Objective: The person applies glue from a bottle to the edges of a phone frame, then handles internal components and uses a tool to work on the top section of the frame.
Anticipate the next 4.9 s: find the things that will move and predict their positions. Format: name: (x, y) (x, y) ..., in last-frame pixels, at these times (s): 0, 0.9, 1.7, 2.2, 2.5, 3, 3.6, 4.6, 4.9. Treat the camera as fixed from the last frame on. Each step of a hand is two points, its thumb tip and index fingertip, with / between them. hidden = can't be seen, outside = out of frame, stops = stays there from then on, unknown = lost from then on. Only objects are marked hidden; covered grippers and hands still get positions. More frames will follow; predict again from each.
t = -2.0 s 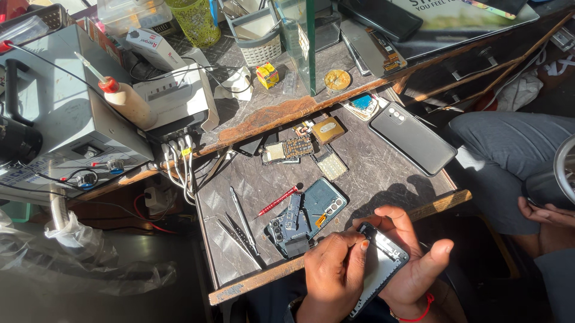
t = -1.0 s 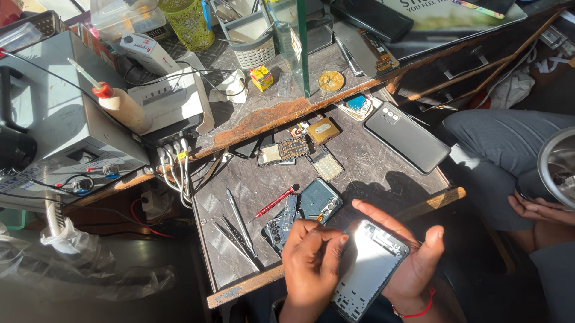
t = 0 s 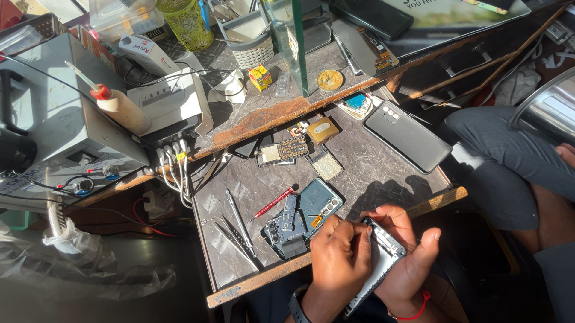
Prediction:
phone frame with silver inner plate: (376, 264) (374, 241) (374, 240) (378, 243) (379, 244) (381, 260) (374, 265) stops
left hand: (369, 231)/(363, 232) (394, 255)/(392, 254) (391, 256)/(388, 253) (385, 251)/(383, 249) (386, 252)/(382, 250) (374, 242)/(368, 237) (361, 236)/(353, 236) (354, 247)/(346, 248) (354, 250)/(343, 253)
right hand: (442, 232)/(379, 213) (441, 228)/(377, 212) (438, 228)/(375, 215) (449, 234)/(372, 210) (451, 240)/(374, 213) (448, 245)/(380, 214) (446, 249)/(378, 217) (444, 241)/(377, 221) (454, 244)/(386, 219)

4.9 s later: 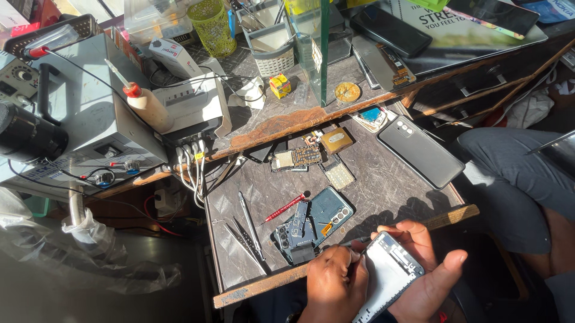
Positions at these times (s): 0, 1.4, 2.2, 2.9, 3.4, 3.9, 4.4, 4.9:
phone frame with silver inner plate: (385, 276) (382, 281) (376, 285) (377, 280) (377, 278) (379, 281) (375, 285) (381, 284)
left hand: (366, 256)/(355, 259) (359, 267)/(351, 269) (355, 268)/(349, 271) (357, 263)/(350, 268) (358, 258)/(351, 259) (362, 257)/(354, 259) (316, 265)/(320, 267) (359, 264)/(357, 256)
right hand: (467, 257)/(398, 228) (464, 254)/(399, 252) (451, 258)/(390, 255) (446, 252)/(392, 237) (443, 252)/(388, 236) (445, 256)/(389, 239) (458, 257)/(394, 238) (457, 269)/(400, 248)

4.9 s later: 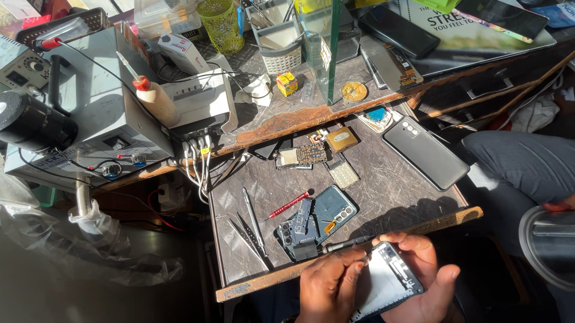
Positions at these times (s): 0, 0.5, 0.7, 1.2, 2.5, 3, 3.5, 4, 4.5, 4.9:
phone frame with silver inner plate: (384, 282) (408, 289) (407, 290) (398, 286) (398, 288) (394, 294) (402, 293) (403, 291) (401, 292) (388, 285)
left hand: (363, 262)/(361, 253) (399, 265)/(391, 265) (400, 264)/(391, 266) (376, 264)/(368, 272) (372, 272)/(365, 274) (379, 276)/(374, 268) (390, 270)/(385, 269) (389, 267)/(384, 267) (381, 261)/(375, 263) (360, 252)/(357, 254)
right hand: (460, 269)/(404, 247) (478, 295)/(416, 263) (479, 298)/(416, 265) outside/(418, 279) (490, 313)/(419, 276) (414, 308)/(419, 276) (412, 299)/(421, 288) (405, 293)/(416, 282) (411, 291)/(420, 286) (409, 296)/(418, 283)

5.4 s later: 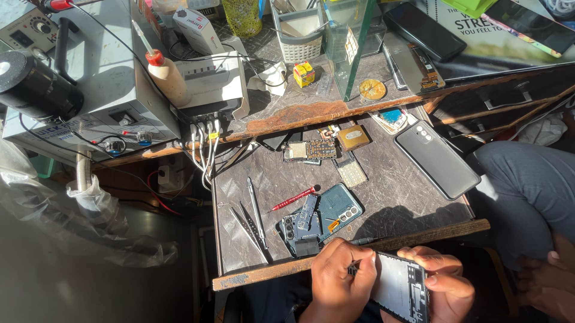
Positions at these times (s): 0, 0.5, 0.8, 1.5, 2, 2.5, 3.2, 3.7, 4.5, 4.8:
phone frame with silver inner plate: (395, 286) (395, 285) (392, 278) (395, 264) (390, 271) (389, 265) (389, 243) (388, 243) (380, 260) (384, 262)
left hand: (372, 255)/(367, 254) (372, 251)/(367, 252) (349, 241)/(347, 241) (339, 245)/(336, 244) (309, 256)/(313, 249) (390, 267)/(390, 261) (409, 258)/(407, 255) (414, 264)/(415, 261) (392, 287)/(401, 282) (383, 308)/(392, 301)
right hand: (400, 294)/(428, 282) (407, 284)/(429, 277) outside/(429, 276) (498, 282)/(430, 253) (475, 229)/(418, 226) (440, 222)/(391, 227) (451, 235)/(387, 226) (458, 235)/(383, 223) (450, 227)/(377, 225) (458, 216)/(393, 224)

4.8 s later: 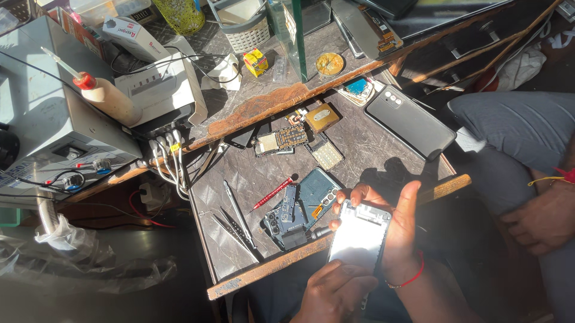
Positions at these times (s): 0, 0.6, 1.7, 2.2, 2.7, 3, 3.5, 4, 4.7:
phone frame with silver inner plate: (358, 245) (359, 232) (362, 227) (360, 248) (351, 264) (356, 257) (361, 258) (358, 264) (354, 272)
left hand: (365, 290)/(371, 281) (370, 264)/(378, 257) (354, 297)/(367, 290) (348, 241)/(347, 221) (331, 220)/(328, 216) (334, 227)/(330, 225) (344, 226)/(341, 224) (335, 235)/(342, 221) (338, 237)/(348, 226)
right hand: (422, 183)/(359, 205) (420, 173)/(361, 198) (426, 158)/(379, 187) (422, 195)/(361, 197) (412, 212)/(339, 213) (423, 207)/(349, 200) (426, 221)/(360, 209) (425, 218)/(360, 211) (422, 212)/(354, 211)

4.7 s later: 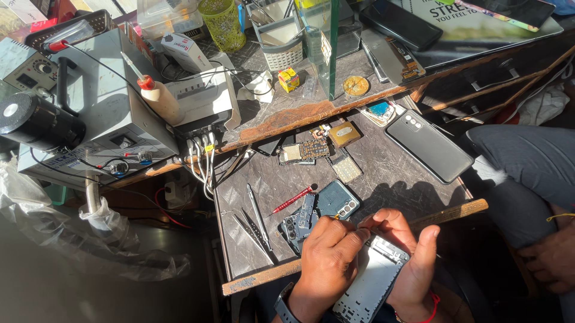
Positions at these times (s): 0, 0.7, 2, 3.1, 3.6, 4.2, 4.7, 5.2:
phone frame with silver inner plate: (370, 281) (379, 282) (385, 286) (381, 248) (381, 242) (390, 229) (395, 229) (399, 228)
left hand: (357, 243)/(368, 232) (373, 257)/(382, 243) (388, 260)/(399, 253) (378, 275)/(387, 268) (371, 279)/(384, 270) (361, 288)/(378, 278) (378, 273)/(387, 269) (393, 268)/(394, 265)
right hand: (441, 228)/(374, 222) (441, 228)/(374, 220) (451, 230)/(372, 217) (466, 222)/(383, 209) (468, 206)/(392, 208) (483, 188)/(410, 188) (482, 189)/(412, 192) (489, 198)/(417, 194)

